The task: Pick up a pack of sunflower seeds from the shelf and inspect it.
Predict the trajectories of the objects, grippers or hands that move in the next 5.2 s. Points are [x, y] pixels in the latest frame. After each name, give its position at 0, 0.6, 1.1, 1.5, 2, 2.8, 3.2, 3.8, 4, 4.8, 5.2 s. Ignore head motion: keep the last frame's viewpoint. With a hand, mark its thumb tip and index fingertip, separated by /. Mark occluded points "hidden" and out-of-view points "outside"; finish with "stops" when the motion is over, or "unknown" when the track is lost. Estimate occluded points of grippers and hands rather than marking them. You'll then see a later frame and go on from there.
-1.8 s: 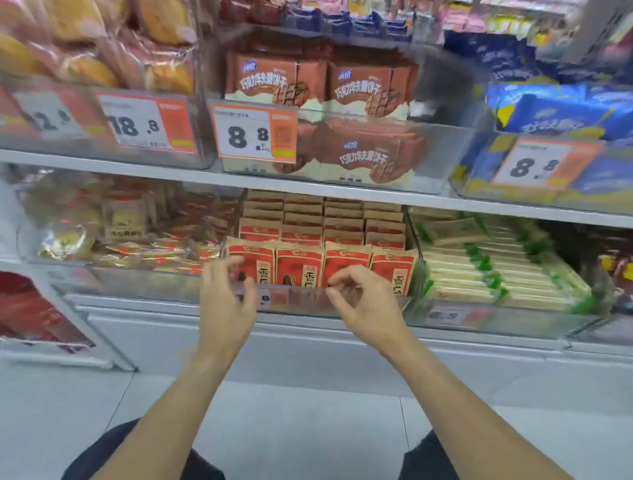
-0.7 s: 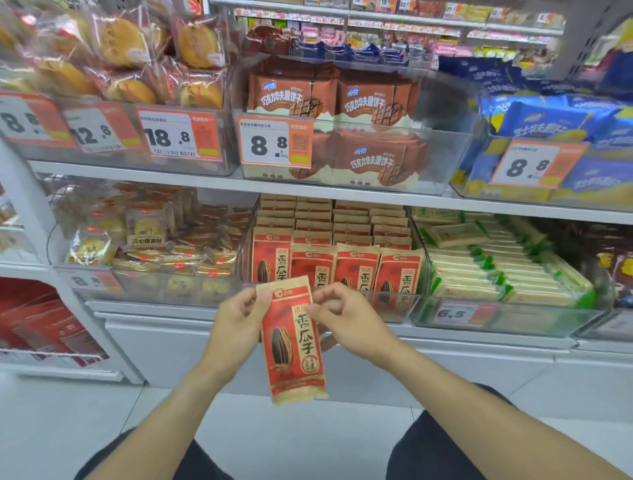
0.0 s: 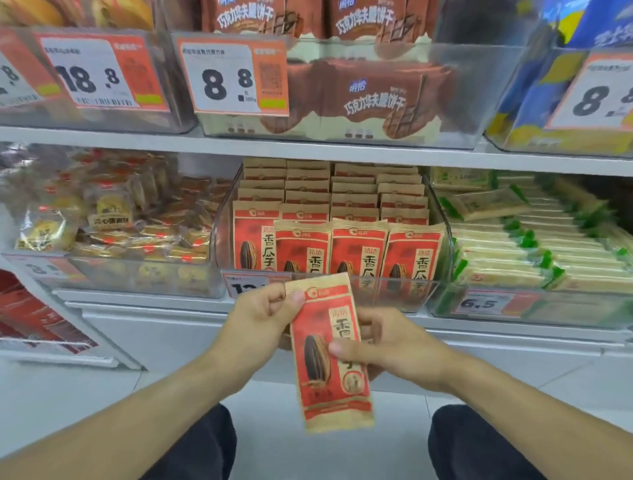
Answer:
red and tan sunflower seed pack: [329, 353] [348, 274] [345, 296] [342, 324] [339, 339] [337, 343] [310, 283] [307, 250] [306, 258] [328, 264] [341, 279]
left hand: [302, 293]/[314, 297] [325, 317]/[326, 294] [327, 296]/[333, 282] [324, 295]/[331, 291] [329, 282]/[348, 296] [329, 294]/[329, 317] [289, 250]/[296, 269] [342, 313]/[325, 312] [338, 318]/[333, 308] [327, 295]/[334, 329] [316, 305]/[335, 313]
right hand: [329, 340]/[321, 329] [370, 338]/[361, 267] [381, 354]/[353, 281] [346, 313]/[351, 264] [329, 300]/[319, 285] [333, 293]/[328, 307] [337, 355]/[324, 299] [344, 311]/[338, 312] [337, 303]/[329, 310] [326, 349]/[370, 295] [360, 268]/[361, 281]

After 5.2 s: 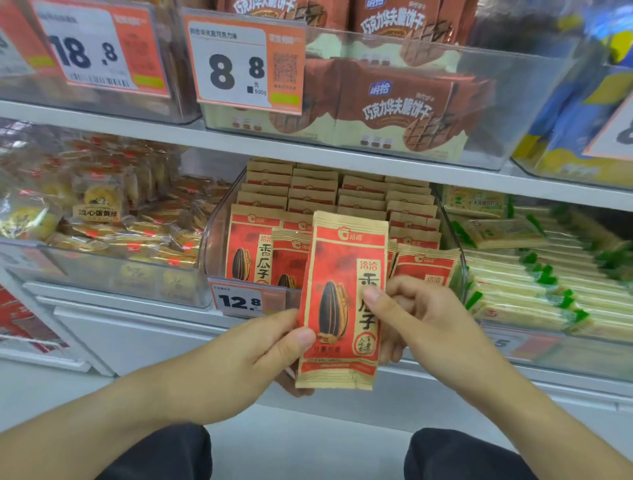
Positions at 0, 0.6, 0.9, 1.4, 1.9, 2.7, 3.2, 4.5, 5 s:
red and tan sunflower seed pack: [342, 301] [329, 323] [331, 354] [354, 388] [346, 363] [371, 271] [374, 264] [366, 370] [352, 378]
left hand: [312, 329]/[332, 339] [297, 304]/[314, 302] [339, 312]/[367, 281] [360, 317]/[386, 307] [344, 281]/[376, 297] [370, 351]/[356, 304] [357, 343]/[357, 349] [362, 337]/[363, 296] [352, 330]/[356, 286]
right hand: [367, 291]/[364, 305] [362, 294]/[352, 289] [336, 323]/[340, 327] [373, 355]/[361, 337] [358, 371]/[342, 279] [386, 326]/[378, 338] [385, 321]/[367, 330] [379, 328]/[377, 320] [369, 353]/[368, 342]

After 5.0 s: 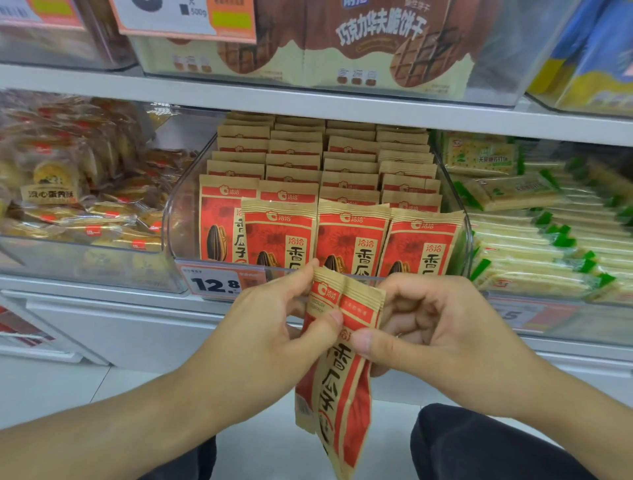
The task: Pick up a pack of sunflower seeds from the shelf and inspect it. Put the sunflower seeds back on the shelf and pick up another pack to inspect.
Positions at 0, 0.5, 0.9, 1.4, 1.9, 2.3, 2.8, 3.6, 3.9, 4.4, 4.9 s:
red and tan sunflower seed pack: [337, 368] [350, 339] [349, 294] [360, 277] [360, 279] [361, 283] [366, 285] [338, 278] [209, 204] [180, 230] [197, 250]
left hand: [339, 311]/[343, 260] [363, 346]/[358, 277] [354, 345]/[345, 264] [347, 353]/[336, 235] [330, 343]/[334, 238] [348, 354]/[335, 236] [354, 355]/[336, 234] [274, 350]/[288, 294] [149, 215]/[136, 155] [163, 204]/[170, 193] [181, 229]/[176, 241]
right hand: [356, 339]/[355, 326] [387, 299]/[379, 292] [369, 323]/[363, 271] [371, 315]/[378, 268] [374, 309]/[376, 268] [372, 315]/[380, 272] [377, 314]/[390, 272] [329, 364]/[344, 326] [237, 216]/[234, 171] [190, 222]/[212, 204] [180, 220]/[218, 225]

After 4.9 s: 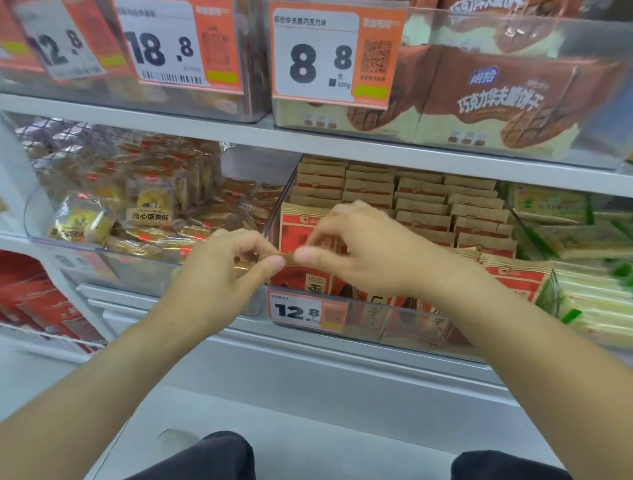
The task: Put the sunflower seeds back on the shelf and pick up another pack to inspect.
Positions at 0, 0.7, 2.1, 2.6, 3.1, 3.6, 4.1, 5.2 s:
red and tan sunflower seed pack: [301, 231] [311, 231] [391, 273] [428, 354] [452, 391] [435, 330] [449, 293] [482, 375]
left hand: [283, 259]/[279, 270] [265, 261]/[297, 239] [374, 306]/[369, 263] [388, 330]/[413, 335] [397, 328]/[406, 355] [381, 300]/[380, 294] [399, 361]/[394, 329] [439, 346]/[459, 309]
right hand: [293, 252]/[311, 257] [323, 207]/[315, 198] [437, 193]/[436, 164] [458, 293]/[448, 300] [447, 321]/[438, 334] [429, 388]/[406, 357] [441, 382]/[422, 321] [452, 336]/[445, 291]

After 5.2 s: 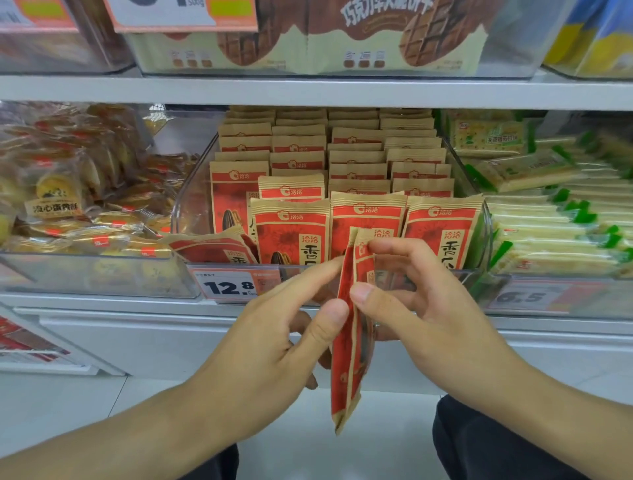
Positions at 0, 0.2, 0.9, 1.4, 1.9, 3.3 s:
red and tan sunflower seed pack: [353, 329] [356, 358] [347, 355] [325, 305] [348, 235] [350, 228]
left hand: [348, 301]/[370, 258] [347, 313]/[337, 315] [334, 288]/[330, 324] [301, 249]/[303, 283] [344, 300]/[335, 319] [337, 295]/[327, 320]
right hand: [357, 289]/[364, 242] [346, 298]/[356, 274] [336, 326]/[361, 334] [340, 388]/[373, 334] [348, 348]/[369, 264] [363, 339]/[395, 294]

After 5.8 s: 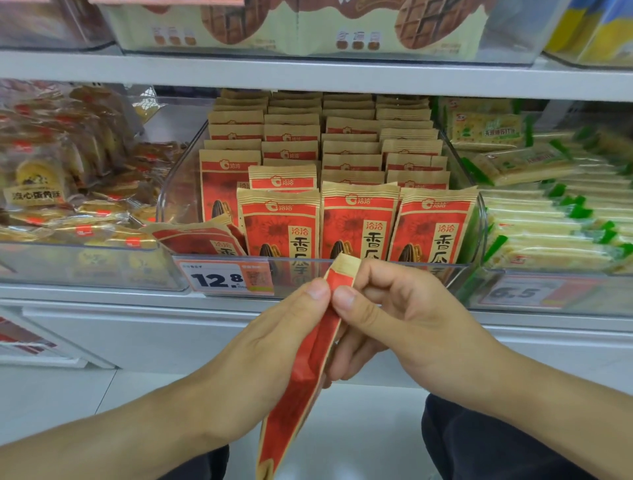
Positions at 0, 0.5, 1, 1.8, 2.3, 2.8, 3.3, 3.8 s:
red and tan sunflower seed pack: [306, 368] [303, 320] [300, 270] [323, 266] [326, 245] [325, 245] [336, 264] [334, 320]
right hand: [335, 297]/[337, 312] [314, 372]/[328, 316] [316, 369]/[320, 282] [304, 383]/[334, 246] [337, 344]/[349, 308] [332, 350]/[347, 290] [352, 297]/[398, 239] [367, 268]/[344, 266]

